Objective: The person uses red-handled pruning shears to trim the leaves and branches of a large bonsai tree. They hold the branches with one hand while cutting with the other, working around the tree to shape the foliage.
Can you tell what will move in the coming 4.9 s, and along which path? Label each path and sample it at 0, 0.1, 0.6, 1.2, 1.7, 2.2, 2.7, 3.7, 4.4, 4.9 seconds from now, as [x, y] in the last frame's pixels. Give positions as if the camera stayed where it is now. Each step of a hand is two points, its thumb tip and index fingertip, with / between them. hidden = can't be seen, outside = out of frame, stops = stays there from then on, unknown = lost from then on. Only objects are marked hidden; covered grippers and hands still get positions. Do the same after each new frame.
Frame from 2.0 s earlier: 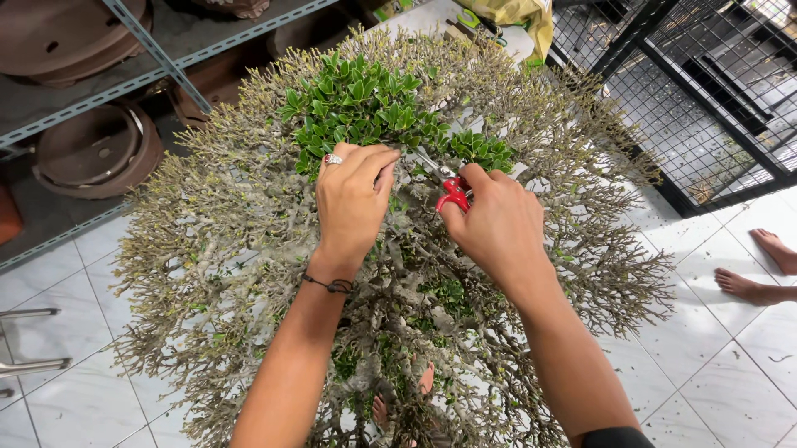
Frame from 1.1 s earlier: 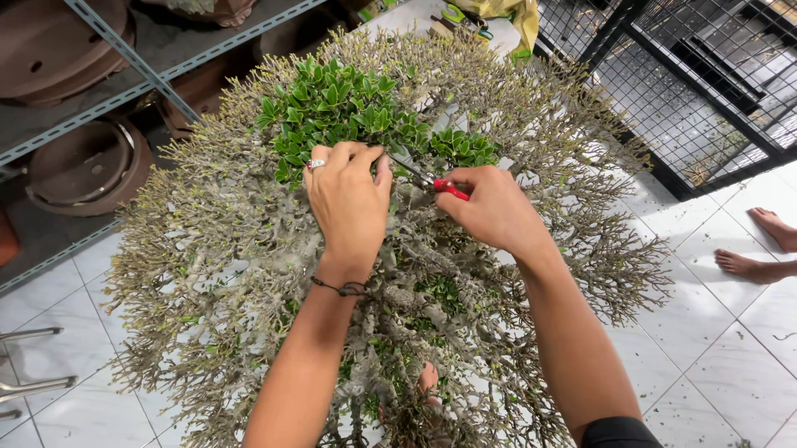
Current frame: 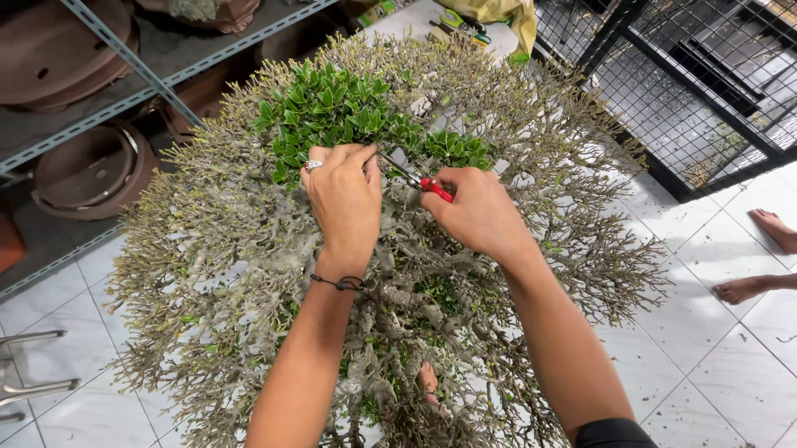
red-handled pruning shears: [427, 185] [426, 184] [428, 184] [427, 192] [420, 193] [418, 194] [417, 190] [413, 192] stops
right hand: [427, 205]/[429, 210] [427, 204]/[429, 211] [427, 204]/[429, 215] [423, 207]/[428, 212] [417, 203]/[428, 207] [415, 207]/[429, 200] [415, 199]/[427, 196] [402, 197]/[404, 220] [395, 199]/[394, 223] [397, 193]/[398, 215]

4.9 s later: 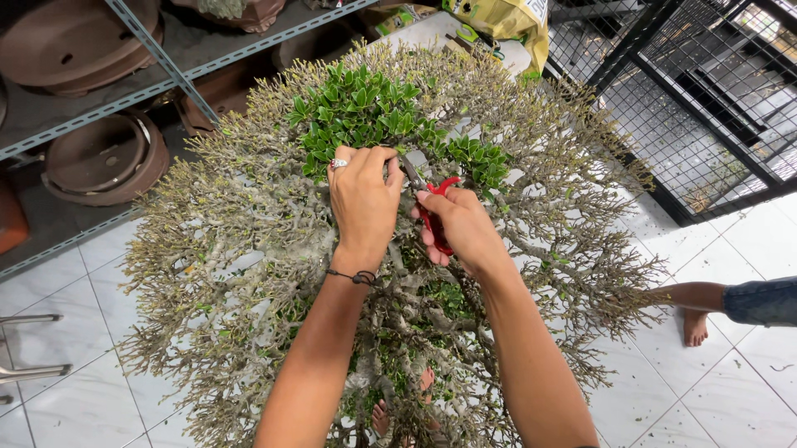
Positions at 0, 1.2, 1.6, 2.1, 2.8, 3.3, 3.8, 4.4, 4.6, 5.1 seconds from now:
red-handled pruning shears: [432, 197] [440, 173] [440, 173] [454, 176] [446, 174] [448, 175] [440, 179] [437, 183] [432, 179] [436, 176]
left hand: [390, 158]/[397, 156] [392, 159]/[398, 156] [392, 159]/[398, 156] [399, 156]/[399, 142] [395, 146]/[397, 137] [395, 148]/[398, 138] [398, 149]/[400, 138] [394, 138]/[394, 124] [388, 137]/[391, 128] [391, 138]/[390, 131]
right hand: [420, 195]/[418, 216] [441, 185]/[449, 176] [442, 183]/[451, 175] [452, 192]/[463, 175] [443, 188]/[446, 174] [443, 190]/[442, 197] [431, 191]/[428, 214] [432, 194]/[435, 196] [430, 189]/[437, 185] [431, 191]/[438, 184]

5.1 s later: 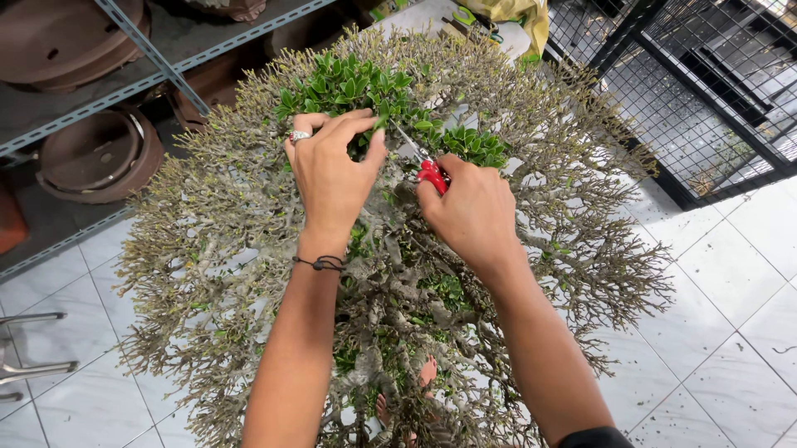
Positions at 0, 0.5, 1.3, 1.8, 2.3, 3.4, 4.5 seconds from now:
red-handled pruning shears: [428, 171] [426, 167] [427, 172] [431, 178] [428, 195] [432, 181] [421, 182]
left hand: [380, 132]/[378, 125] [376, 132]/[379, 127] [374, 131]/[378, 128] [360, 135]/[366, 128] [377, 148]/[368, 127] [370, 148]/[375, 127] [358, 146]/[361, 128]
right hand: [423, 187]/[432, 178] [421, 181]/[428, 174] [422, 191]/[422, 213] [425, 195]/[428, 211] [427, 208]/[435, 195] [425, 197]/[431, 185] [416, 198]/[418, 195]

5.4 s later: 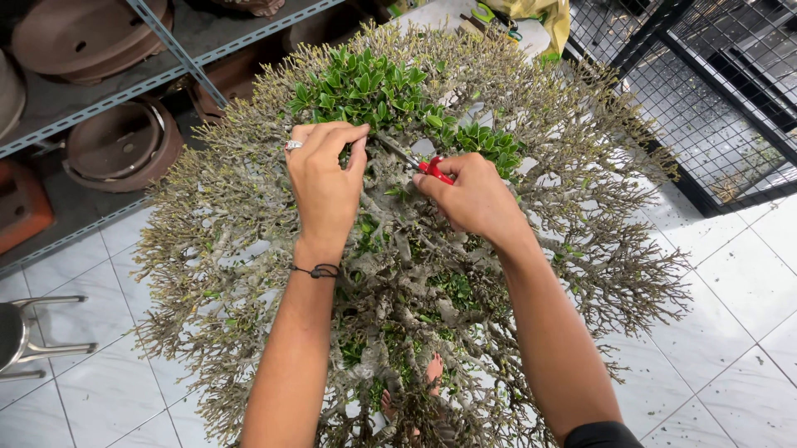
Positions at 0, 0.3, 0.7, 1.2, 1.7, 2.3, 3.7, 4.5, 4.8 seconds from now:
red-handled pruning shears: [428, 169] [429, 171] [431, 176] [424, 172] [418, 160] [439, 152] [424, 160] [422, 162] [435, 148]
right hand: [427, 184]/[428, 203] [423, 189]/[418, 208] [424, 190]/[429, 194] [421, 188]/[434, 172] [425, 176]/[443, 154] [452, 166]/[462, 145] [440, 178]/[448, 150] [442, 174]/[446, 146] [445, 167]/[452, 141]

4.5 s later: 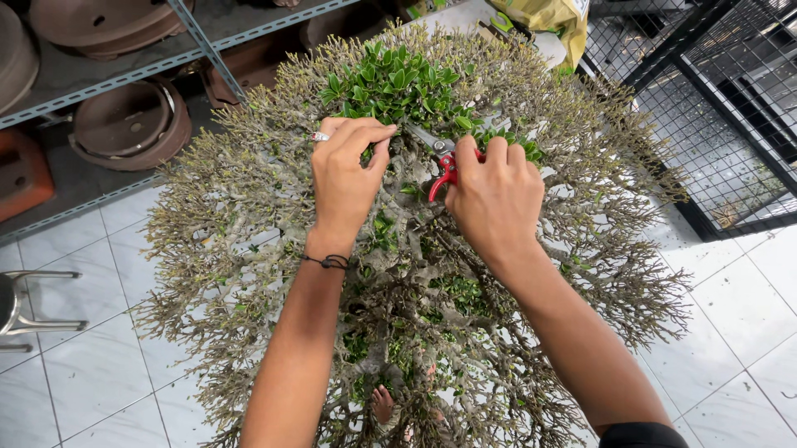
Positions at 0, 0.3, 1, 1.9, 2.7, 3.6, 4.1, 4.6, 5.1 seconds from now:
red-handled pruning shears: [447, 163] [462, 150] [443, 178] [451, 130] [446, 143] [441, 153] [439, 155] [426, 177] [419, 165]
left hand: [384, 136]/[394, 129] [384, 137]/[394, 131] [386, 138]/[391, 125] [386, 129]/[386, 125] [375, 130]/[379, 119] [374, 125]/[378, 121] [374, 124]/[378, 120] [367, 132]/[373, 125] [368, 132]/[374, 125]
right hand: [466, 176]/[473, 149] [470, 169]/[480, 144] [450, 194]/[465, 172] [480, 120]/[462, 112] [461, 161]/[462, 131] [448, 169]/[452, 147] [443, 172]/[446, 156] [420, 184]/[423, 206] [409, 173]/[413, 195]

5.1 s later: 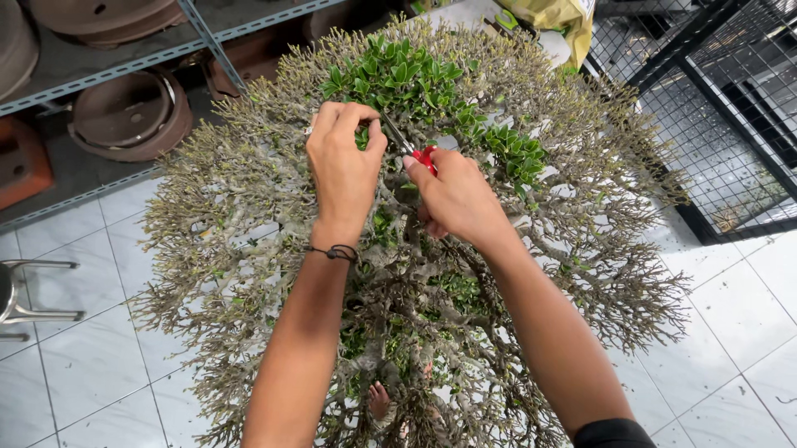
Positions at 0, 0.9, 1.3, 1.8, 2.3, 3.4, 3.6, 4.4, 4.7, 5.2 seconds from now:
red-handled pruning shears: [420, 158] [414, 162] [411, 162] [408, 164] [409, 169] [426, 160] [425, 155] [429, 143] [439, 146] [433, 149]
left hand: [369, 124]/[375, 117] [369, 123]/[378, 93] [371, 116]/[370, 109] [367, 117]/[370, 114] [367, 115]/[370, 110] [363, 120]/[375, 104] [364, 122]/[376, 102] [363, 121]/[375, 96] [367, 121]/[374, 99] [371, 111]/[373, 109]
right hand: [409, 166]/[414, 189] [402, 170]/[407, 192] [395, 170]/[402, 194] [393, 169]/[401, 193] [395, 162]/[394, 183] [423, 173]/[437, 156] [419, 172]/[433, 152] [424, 161]/[440, 134] [434, 164]/[448, 139] [431, 164]/[446, 141]

